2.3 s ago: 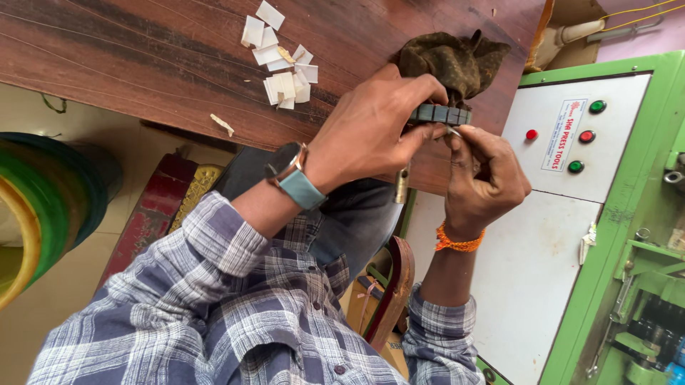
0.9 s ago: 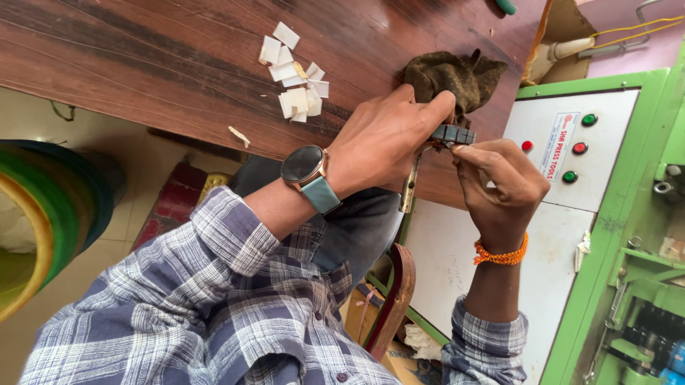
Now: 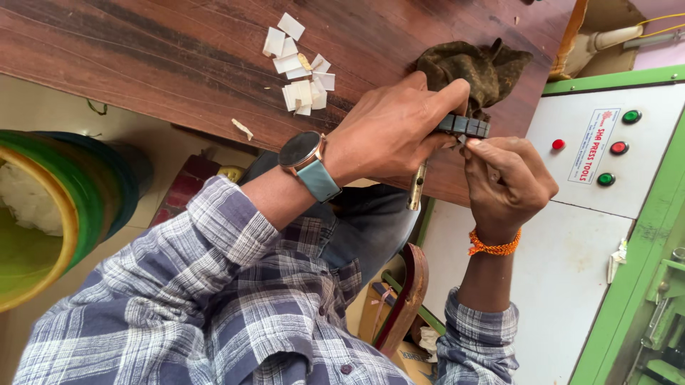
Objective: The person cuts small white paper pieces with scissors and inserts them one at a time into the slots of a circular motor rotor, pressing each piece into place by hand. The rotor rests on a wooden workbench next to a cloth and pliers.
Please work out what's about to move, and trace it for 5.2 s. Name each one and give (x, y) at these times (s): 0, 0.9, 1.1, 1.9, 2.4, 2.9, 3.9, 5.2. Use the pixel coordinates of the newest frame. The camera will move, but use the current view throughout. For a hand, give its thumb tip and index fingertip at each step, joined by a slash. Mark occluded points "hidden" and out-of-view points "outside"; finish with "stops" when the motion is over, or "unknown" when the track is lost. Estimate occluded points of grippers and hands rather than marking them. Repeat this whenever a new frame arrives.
circular motor rotor with copper windings: (452, 125) (453, 127) (455, 128) (464, 129) (464, 125) (436, 170) (438, 152) (441, 154)
left hand: (447, 141)/(452, 110) (448, 143)/(450, 112) (452, 145)/(455, 112) (462, 144)/(464, 113) (455, 140)/(458, 105) (422, 176)/(442, 150) (428, 166)/(437, 134) (424, 174)/(432, 146)
right hand: (467, 142)/(475, 140) (468, 149)/(471, 143) (469, 149)/(475, 145) (480, 152)/(485, 145) (475, 143)/(474, 140) (433, 169)/(466, 138) (440, 165)/(458, 140) (477, 185)/(470, 134)

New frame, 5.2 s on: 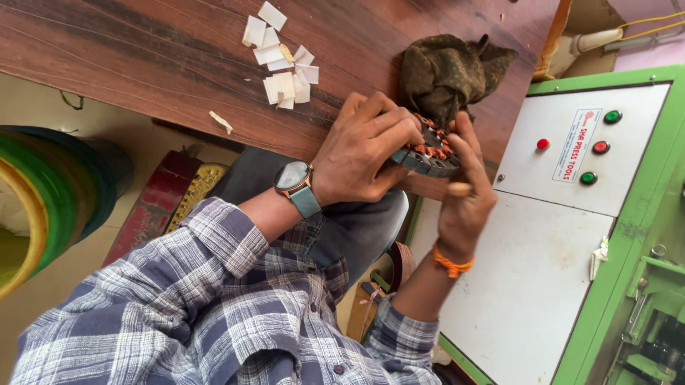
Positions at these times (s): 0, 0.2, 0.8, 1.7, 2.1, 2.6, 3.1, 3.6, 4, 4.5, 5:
circular motor rotor with copper windings: (426, 151) (431, 152) (423, 150) (443, 104) (392, 122) stops
small white paper piece: hidden hidden hidden hidden hidden (258, 30) (311, 89) (353, 168) (411, 239) (435, 306) (422, 243)
left hand: (409, 172)/(417, 143) (409, 173)/(420, 143) (411, 173)/(416, 141) (434, 91)/(449, 75) (356, 17)/(336, 16) (265, 33)/(258, 12) (309, 97)/(300, 77) (357, 173)/(352, 164) (406, 241)/(414, 235) (431, 304)/(444, 305) (425, 246)/(426, 241)
right hand: (463, 184)/(455, 131) (471, 162)/(456, 136) (430, 156)/(440, 145) (469, 200)/(461, 192) (443, 195)/(435, 187) (429, 177)/(421, 170) (401, 180)/(394, 172) (367, 196)/(356, 186) (452, 308)/(437, 287) outside outside

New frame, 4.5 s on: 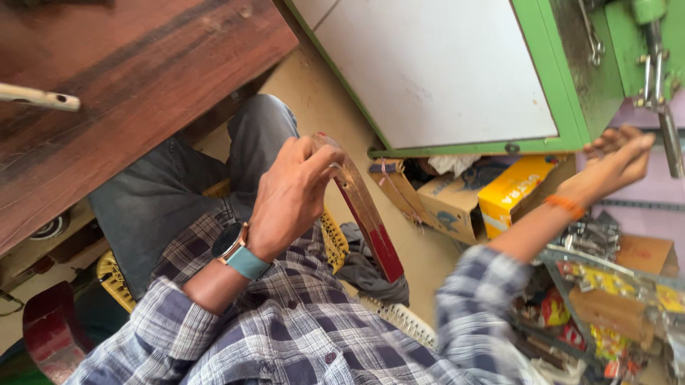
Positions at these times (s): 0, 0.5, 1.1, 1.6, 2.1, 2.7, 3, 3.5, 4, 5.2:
metal scissors: (592, 37) (587, 24) (572, 109) (296, 155) (259, 158) (261, 158) (253, 160) (261, 158) (272, 94) (261, 75)
small white paper piece: (335, 168) (270, 131) (281, 114) (243, 112) (214, 123) (212, 120) (206, 117) (199, 118) (225, 148) (190, 117)
left hand: (332, 169)/(340, 159) (274, 130)/(274, 125) (277, 112)/(282, 103) (229, 101)/(232, 97) (199, 110)/(204, 110) (196, 105)/(202, 106) (190, 101)/(195, 104) (178, 101)/(188, 105) (215, 154)/(202, 140) (187, 124)/(176, 100)
right hand: (655, 129)/(622, 123) (593, 62)/(597, 39) (561, 104)/(588, 84) (322, 222)/(290, 176) (289, 227)/(261, 185) (297, 224)/(272, 190) (287, 224)/(258, 184) (291, 215)/(278, 192) (248, 149)/(252, 101) (235, 143)/(238, 95)

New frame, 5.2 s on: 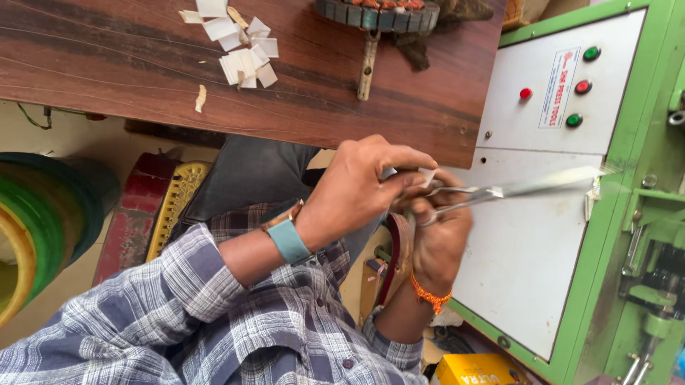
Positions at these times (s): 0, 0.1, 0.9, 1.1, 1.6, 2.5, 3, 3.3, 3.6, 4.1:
metal scissors: (487, 194) (445, 188) (385, 212) (382, 212) (378, 212) (407, 209) (376, 214) (378, 225) (450, 201) (466, 151)
small white paper piece: (426, 176) (423, 170) (389, 167) (386, 166) (379, 166) (390, 140) (385, 161) (382, 164) (369, 141) (375, 161)
left hand: (419, 177)/(429, 162) (420, 166)/(424, 156) (391, 152)/(388, 149) (389, 151)/(384, 150) (382, 150)/(376, 154) (385, 138)/(390, 119) (383, 150)/(381, 154) (379, 149)/(378, 155) (367, 139)/(366, 143) (371, 161)/(368, 155)
right hand: (413, 204)/(427, 175) (389, 217)/(396, 181) (373, 273)/(354, 223) (372, 271)/(351, 221) (362, 272)/(350, 225) (379, 265)/(363, 218) (349, 273)/(346, 237) (353, 268)/(353, 252) (411, 217)/(434, 200) (446, 189)/(473, 195)

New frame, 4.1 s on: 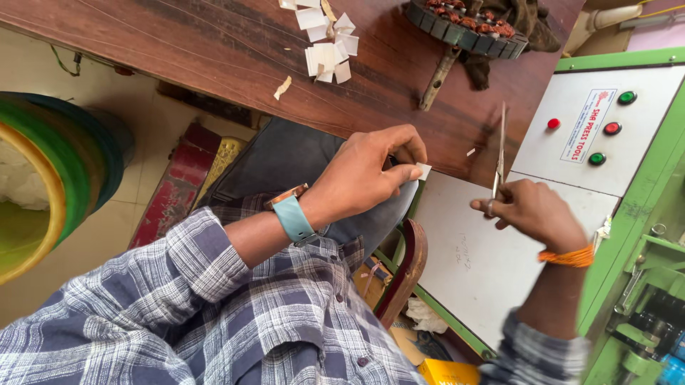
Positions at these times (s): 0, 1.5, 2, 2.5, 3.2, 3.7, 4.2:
metal scissors: (499, 173) (492, 130) stops
small white paper piece: (423, 171) (455, 187) (462, 178) hidden hidden hidden hidden
left hand: (419, 171)/(416, 164) (449, 191)/(446, 183) (460, 186)/(465, 172) (447, 191)/(465, 175) (473, 214)/(480, 208) (457, 197)/(475, 186) (457, 193)/(456, 177)
right hand: (471, 206)/(495, 216) (455, 191)/(465, 184) (479, 196)/(470, 177) (474, 185)/(484, 186) (489, 207)/(505, 214) (477, 198)/(483, 190) (460, 193)/(467, 188)

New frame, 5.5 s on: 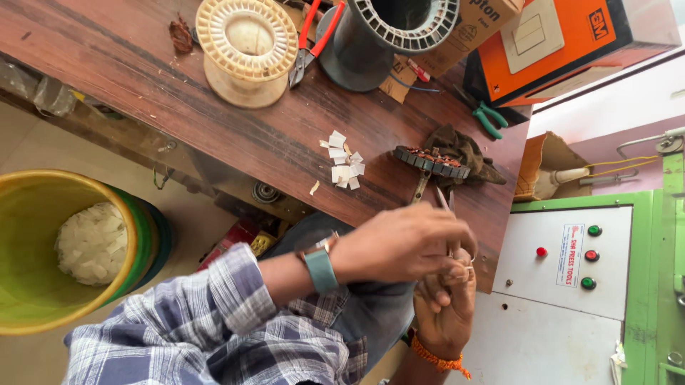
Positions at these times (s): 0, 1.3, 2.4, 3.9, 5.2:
circular motor rotor with copper windings: (431, 163) (443, 192) (429, 182) (442, 195) (444, 194)
small white paper piece: hidden (448, 213) (426, 218) (451, 214) hidden
left hand: (459, 268)/(465, 247) (443, 195)/(474, 172) (428, 200)/(443, 177) (435, 211)/(431, 200) (436, 211)/(427, 197)
right hand: (470, 273)/(459, 263) (451, 213)/(457, 214) (426, 210)/(438, 215) (454, 215)/(465, 215) (450, 212)/(450, 206)

